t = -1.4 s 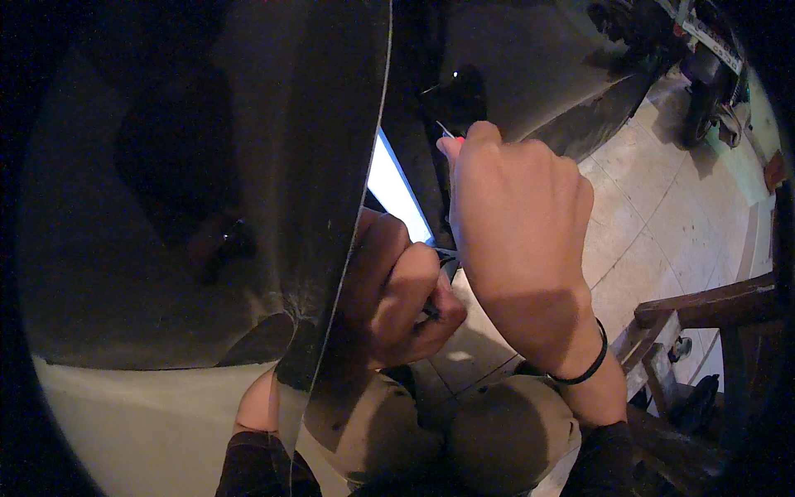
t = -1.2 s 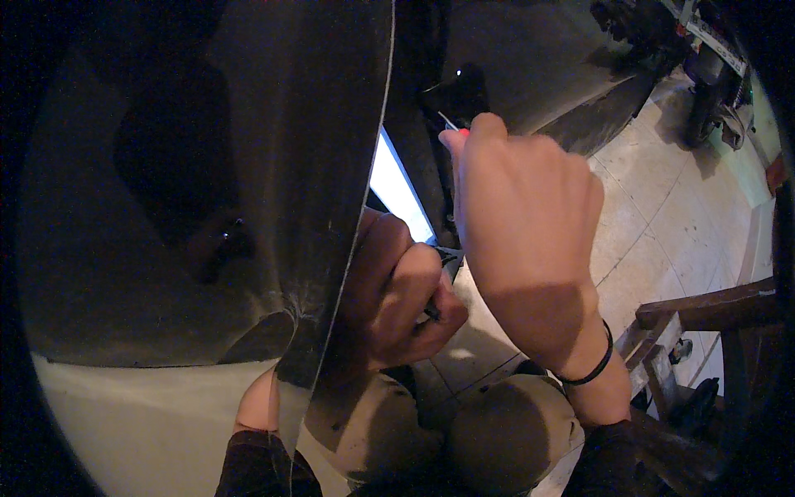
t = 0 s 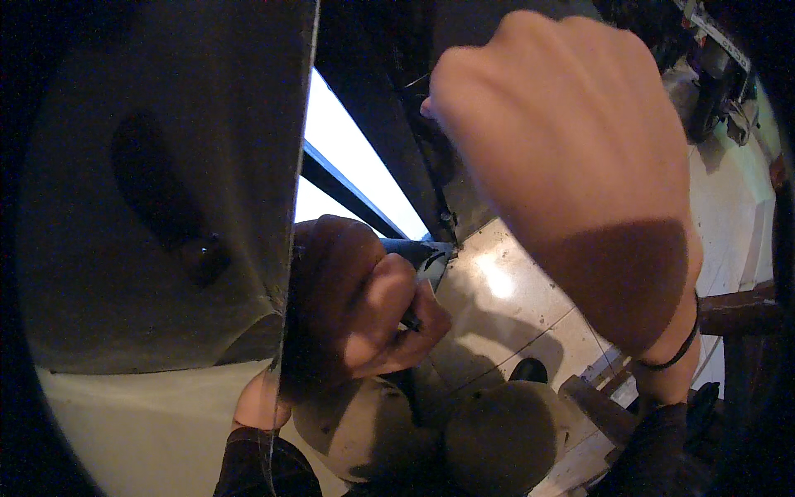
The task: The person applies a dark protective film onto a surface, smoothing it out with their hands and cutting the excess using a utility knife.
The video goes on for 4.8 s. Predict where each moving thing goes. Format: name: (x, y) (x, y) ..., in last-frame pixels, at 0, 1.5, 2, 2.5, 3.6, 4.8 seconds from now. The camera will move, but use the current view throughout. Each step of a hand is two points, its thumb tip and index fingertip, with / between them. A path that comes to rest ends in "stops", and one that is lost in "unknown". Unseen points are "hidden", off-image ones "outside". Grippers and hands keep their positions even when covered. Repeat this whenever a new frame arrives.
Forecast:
red utility knife: hidden (467, 151) (446, 151) (446, 152) (441, 155) (446, 159)
dark protective film sheet: (248, 211) (281, 214) (272, 230) (287, 229) (281, 228) (290, 226)
left hand: (410, 289)/(393, 293) (433, 292)/(415, 293) (416, 303)/(401, 306) (420, 305)/(414, 296) (418, 304)/(410, 295) (426, 304)/(417, 292)
right hand: (430, 115)/(460, 97) (464, 172)/(482, 161) (442, 173)/(465, 165) (440, 173)/(467, 163) (433, 169)/(460, 172) (437, 171)/(462, 180)

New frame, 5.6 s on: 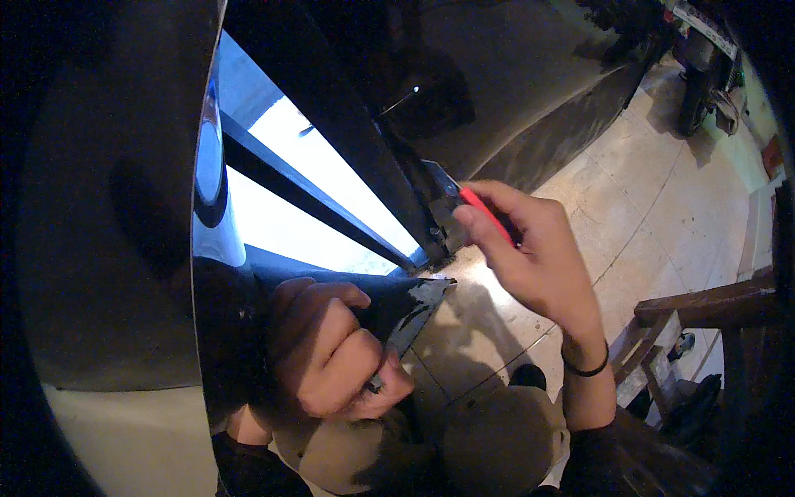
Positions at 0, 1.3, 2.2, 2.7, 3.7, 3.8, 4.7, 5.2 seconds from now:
red utility knife: (475, 203) (433, 172) (444, 183) (448, 214) (417, 167) stops
dark protective film sheet: (199, 273) (164, 270) (173, 281) (157, 280) (159, 290) (156, 293) (172, 276) (169, 276)
left hand: (387, 353)/(362, 355) (404, 425)/(327, 392) (402, 419)/(335, 401) (399, 439)/(321, 395) (412, 427)/(327, 393) (408, 421)/(330, 398) (405, 416)/(327, 395) (403, 421)/(324, 395)
right hand: (462, 210)/(466, 201) (436, 192)/(440, 170) (438, 207)/(452, 190) (453, 231)/(458, 202) (423, 193)/(432, 166) (421, 193)/(431, 166) (418, 189)/(434, 177) (417, 187)/(432, 177)

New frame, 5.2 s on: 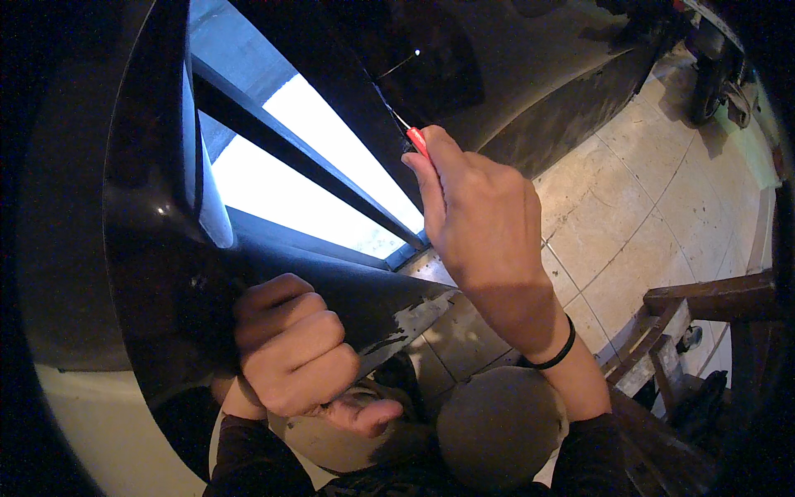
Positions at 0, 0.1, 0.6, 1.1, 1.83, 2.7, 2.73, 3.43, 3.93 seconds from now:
red utility knife: (416, 140) (419, 142) (420, 143) (421, 149) (421, 150) (425, 160) stops
left hand: (402, 398)/(321, 369) (403, 399)/(324, 369) (410, 397)/(330, 370) (410, 397)/(327, 369) (409, 380)/(327, 361) (407, 376)/(326, 362) (407, 376)/(327, 361) (407, 383)/(326, 364) (413, 377)/(331, 351)
right hand: (420, 158)/(436, 148) (421, 160)/(437, 147) (421, 161)/(437, 148) (425, 169)/(440, 154) (416, 165)/(437, 166) (419, 176)/(434, 152) (419, 177)/(434, 153) (415, 173)/(438, 165) (419, 179)/(438, 169)

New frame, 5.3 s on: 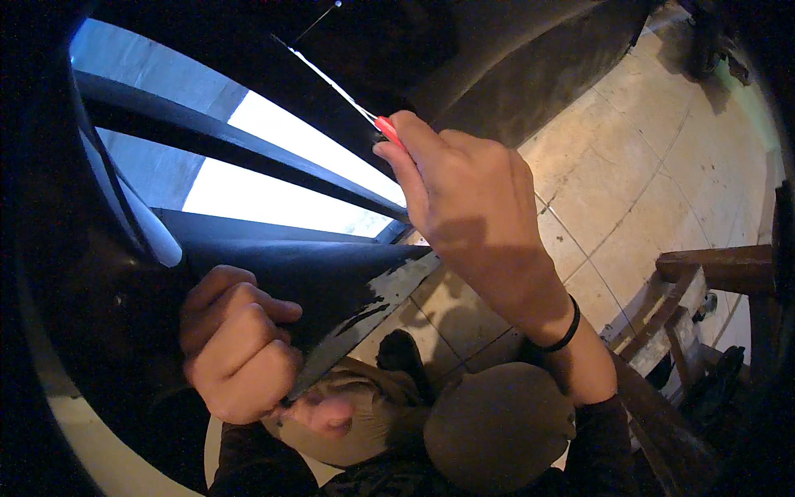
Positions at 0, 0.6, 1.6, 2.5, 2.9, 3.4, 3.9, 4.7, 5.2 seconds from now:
red utility knife: (388, 129) (397, 136) (396, 144) (463, 132) (464, 134) (470, 119) (478, 136) (447, 109) (432, 108)
dark protective film sheet: (118, 273) (119, 279) (120, 286) (125, 277) (121, 283) (116, 279) (133, 269) (117, 280) (128, 301)
left hand: (371, 425)/(271, 356) (379, 419)/(276, 359) (379, 426)/(278, 357) (365, 431)/(274, 350) (380, 420)/(281, 347) (377, 418)/(286, 345) (355, 429)/(292, 345) (366, 355)/(289, 331) (387, 346)/(300, 323)
right hand: (392, 153)/(409, 139) (400, 158)/(409, 131) (394, 161)/(413, 146) (406, 137)/(440, 121) (419, 141)/(453, 122) (408, 112)/(438, 118) (418, 126)/(435, 137) (397, 115)/(439, 98) (401, 122)/(429, 93)

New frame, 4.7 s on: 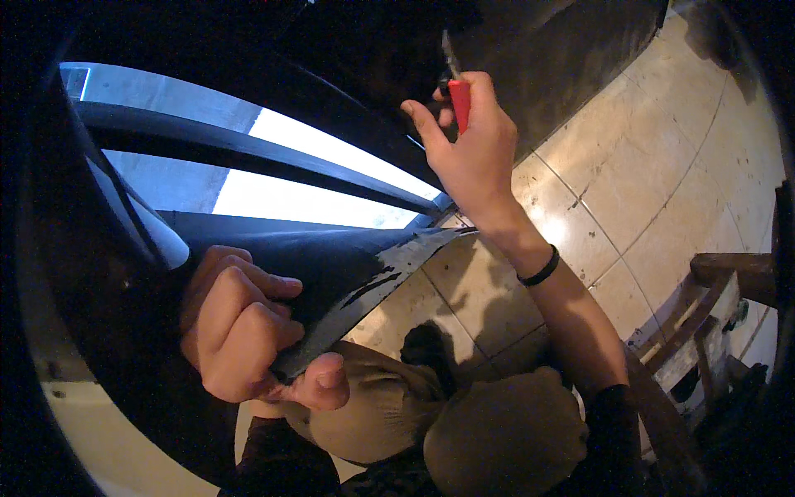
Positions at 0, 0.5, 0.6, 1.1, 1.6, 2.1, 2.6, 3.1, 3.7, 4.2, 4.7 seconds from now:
red utility knife: (460, 99) (442, 99) (442, 103) (515, 122) (461, 82) (476, 141) (469, 156) (447, 78) (410, 82) (467, 127) (469, 126)
dark protective film sheet: (130, 280) (143, 295) (146, 289) (159, 287) (161, 218) (187, 217) (193, 260) (193, 226) (195, 214) (200, 222) (222, 234)
left hand: (352, 355)/(286, 326) (370, 348)/(300, 319) (378, 350)/(299, 315) (391, 317)/(314, 258) (354, 174)/(288, 85) (337, 135)/(312, 76) (332, 161)/(324, 95) (342, 165)/(324, 92) (347, 171)/(317, 87) (340, 152)/(324, 83) (321, 139)/(355, 77)
right hand: (408, 109)/(451, 88) (410, 115)/(437, 83) (412, 118)/(440, 82) (458, 126)/(475, 97) (391, 106)/(441, 64) (466, 144)/(476, 121) (462, 165)/(465, 140) (399, 100)/(424, 68) (364, 102)/(394, 68) (465, 138)/(462, 118) (445, 133)/(445, 89)

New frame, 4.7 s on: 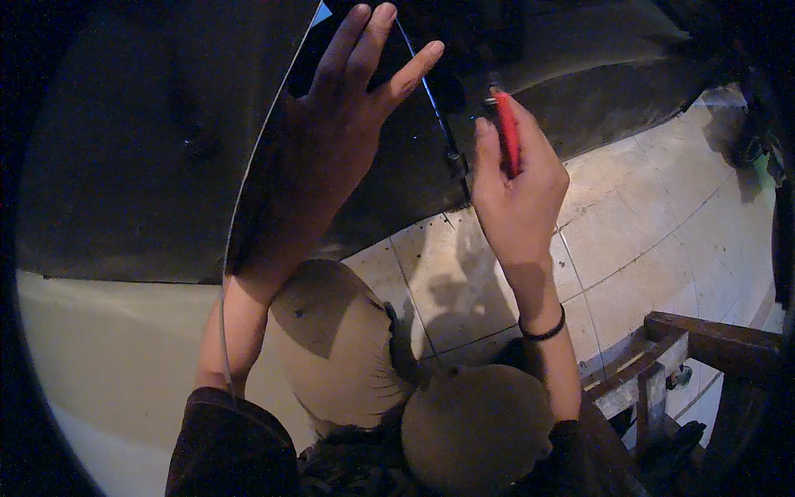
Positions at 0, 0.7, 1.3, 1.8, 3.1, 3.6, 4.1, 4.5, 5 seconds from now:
red utility knife: (507, 127) (507, 89) (504, 93) (509, 88) (510, 87) (510, 82) (519, 93) (497, 101) (509, 149)
dark protective film sheet: (236, 143) (246, 140) (234, 84) (268, 75) (204, 109) (256, 125) (248, 135) (192, 160) (224, 158)
left hand: (369, 89)/(429, 47) (385, 89)/(437, 48) (381, 188)/(384, 61) (436, 110)/(393, 32) (343, 130)/(280, 69) (411, 20)/outside (461, 35)/(510, 17) (423, 33)/(487, 2) (443, 37)/(490, 40)
right hand: (484, 125)/(498, 89) (460, 86)/(516, 59) (465, 92)/(515, 61) (469, 94)/(520, 64) (463, 90)/(516, 62) (463, 90)/(521, 61) (467, 87)/(534, 47) (460, 106)/(502, 73) (503, 160)/(517, 141)

